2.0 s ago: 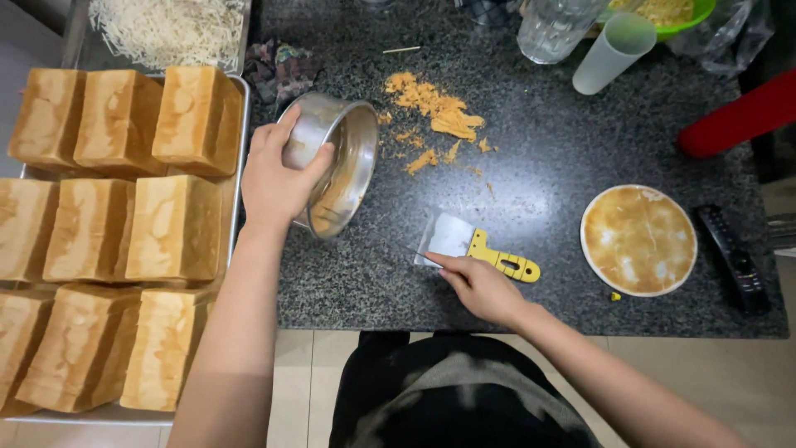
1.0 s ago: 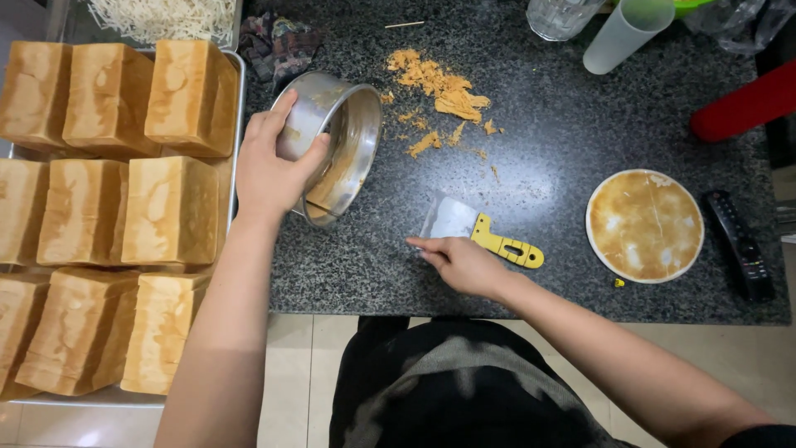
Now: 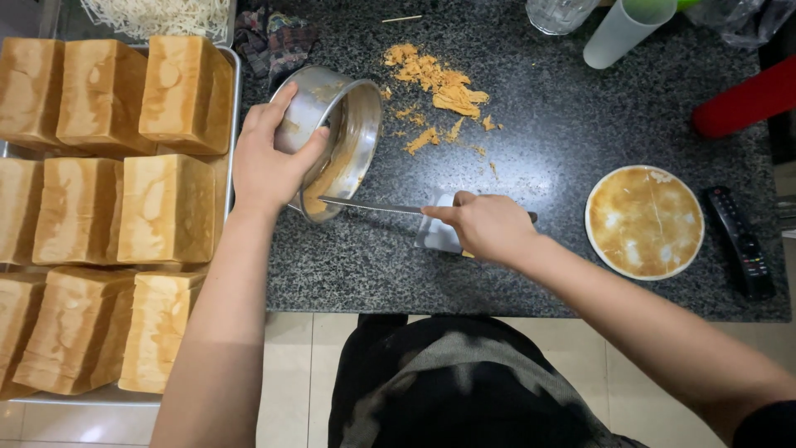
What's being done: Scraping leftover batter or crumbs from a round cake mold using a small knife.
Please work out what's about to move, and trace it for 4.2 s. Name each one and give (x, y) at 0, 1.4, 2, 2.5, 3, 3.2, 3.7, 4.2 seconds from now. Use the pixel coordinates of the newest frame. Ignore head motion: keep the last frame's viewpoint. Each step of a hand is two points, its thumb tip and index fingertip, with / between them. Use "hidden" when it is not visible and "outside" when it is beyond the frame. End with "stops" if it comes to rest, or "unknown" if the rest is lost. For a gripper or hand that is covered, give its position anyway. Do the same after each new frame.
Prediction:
thin-bladed knife: (403, 209) (394, 214) (384, 219) stops
right hand: (455, 222)/(429, 211) (444, 230)/(423, 220) (432, 235)/(408, 226) (425, 242)/(406, 234) (424, 245)/(406, 238) (424, 248)/(405, 239) (425, 237)/(407, 226) (422, 241)/(407, 230)

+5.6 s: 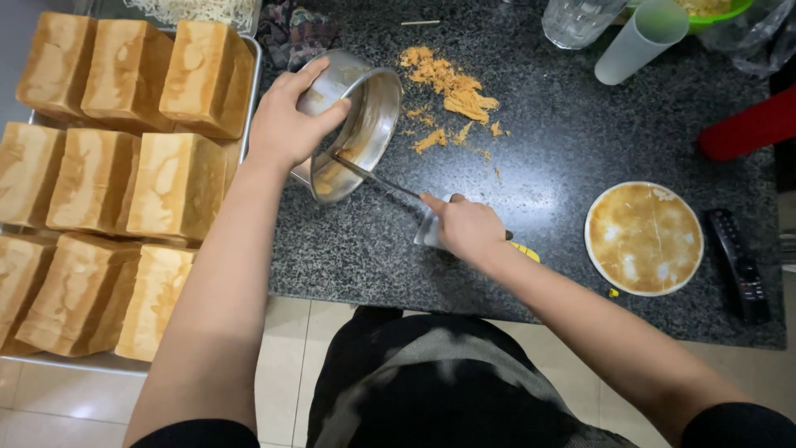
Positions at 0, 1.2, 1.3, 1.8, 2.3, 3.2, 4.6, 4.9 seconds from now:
thin-bladed knife: (404, 190) (407, 191) (397, 201) (417, 185) (388, 227) (390, 224) stops
left hand: (343, 108)/(324, 63) (353, 107)/(336, 65) (354, 107)/(335, 64) (357, 104)/(337, 62) stops
right hand: (447, 221)/(426, 197) (444, 214)/(425, 194) (439, 231)/(419, 203) (458, 214)/(436, 187) (425, 256)/(405, 241) (423, 252)/(406, 239) (434, 251)/(418, 236) (429, 253)/(411, 239)

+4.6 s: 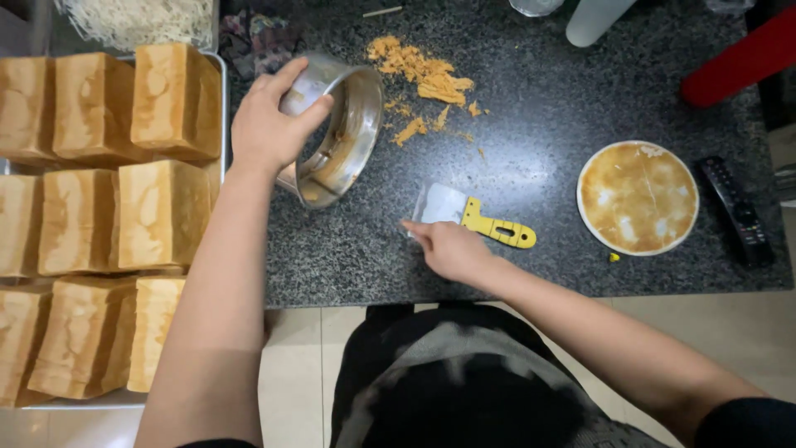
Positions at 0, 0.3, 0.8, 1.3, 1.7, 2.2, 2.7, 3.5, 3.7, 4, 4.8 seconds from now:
thin-bladed knife: (384, 215) (378, 217) (391, 209) (395, 194) (393, 194) (388, 204) (386, 221) (396, 178) (388, 209) (393, 193) (457, 189)
left hand: (326, 105)/(304, 66) (325, 104)/(304, 65) (326, 102)/(304, 64) (325, 101)/(304, 61) (327, 101)/(304, 61) (329, 99)/(305, 60) (331, 101)/(307, 61) (332, 96)/(309, 57) (333, 96)/(310, 59) (333, 95)/(310, 59) (340, 96)/(303, 61)
right hand: (422, 240)/(406, 227) (418, 243)/(399, 231) (439, 234)/(412, 210) (438, 223)/(413, 197) (436, 224)/(414, 197) (430, 237)/(406, 211) (420, 243)/(407, 228) (432, 212)/(413, 182) (437, 236)/(408, 209) (427, 225)/(410, 197) (483, 233)/(472, 208)

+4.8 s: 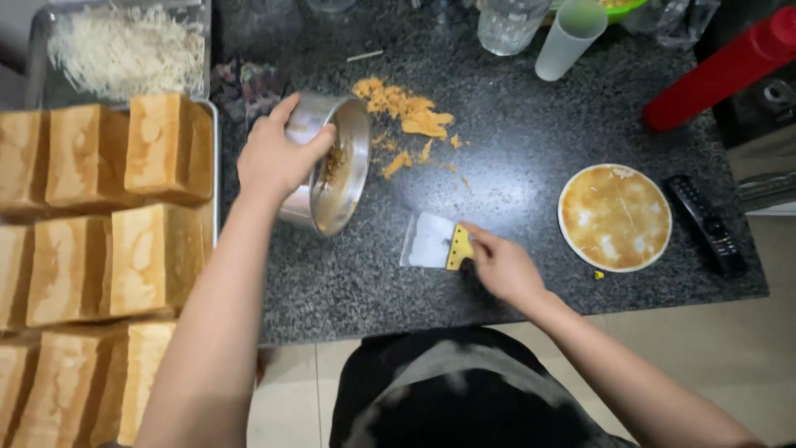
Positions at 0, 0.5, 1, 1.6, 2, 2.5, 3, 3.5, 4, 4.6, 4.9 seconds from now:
round metal cake mold: (321, 162) (420, 40) (415, 45) (273, 159) (276, 193) (284, 194) (292, 187) stops
thin-bladed knife: (446, 212) (519, 183) (526, 189) (496, 186) (440, 213) (396, 225) (404, 210) (393, 254) (403, 211) (401, 242) (400, 247)
left hand: (333, 131)/(297, 102) (429, 127)/(447, 44) (417, 130)/(428, 67) (315, 225)/(223, 200) (321, 262)/(219, 234) (295, 182)/(274, 142) (299, 162)/(285, 127) (292, 166)/(282, 130) stops
right hand: (474, 251)/(462, 229) (527, 232)/(525, 206) (529, 239)/(530, 214) (500, 229)/(506, 222) (457, 244)/(454, 230) (432, 254)/(415, 235) (438, 227)/(431, 216) (425, 271)/(416, 263) (437, 233)/(427, 224) (437, 253)/(424, 252) (435, 256)/(420, 257)

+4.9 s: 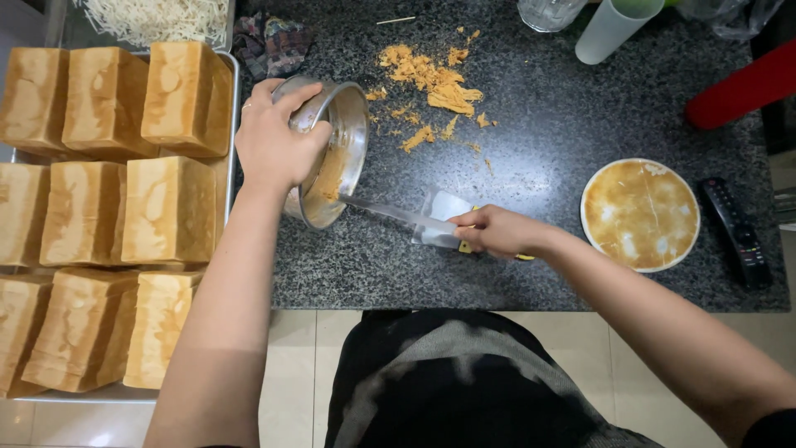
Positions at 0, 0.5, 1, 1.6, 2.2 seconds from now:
thin-bladed knife: (424, 221) (411, 223) (408, 168) (411, 178) (400, 210)
right hand: (460, 235)/(444, 234) (433, 243)/(441, 237) (427, 177)/(433, 180) (432, 192)/(441, 197) (422, 220)/(426, 234)

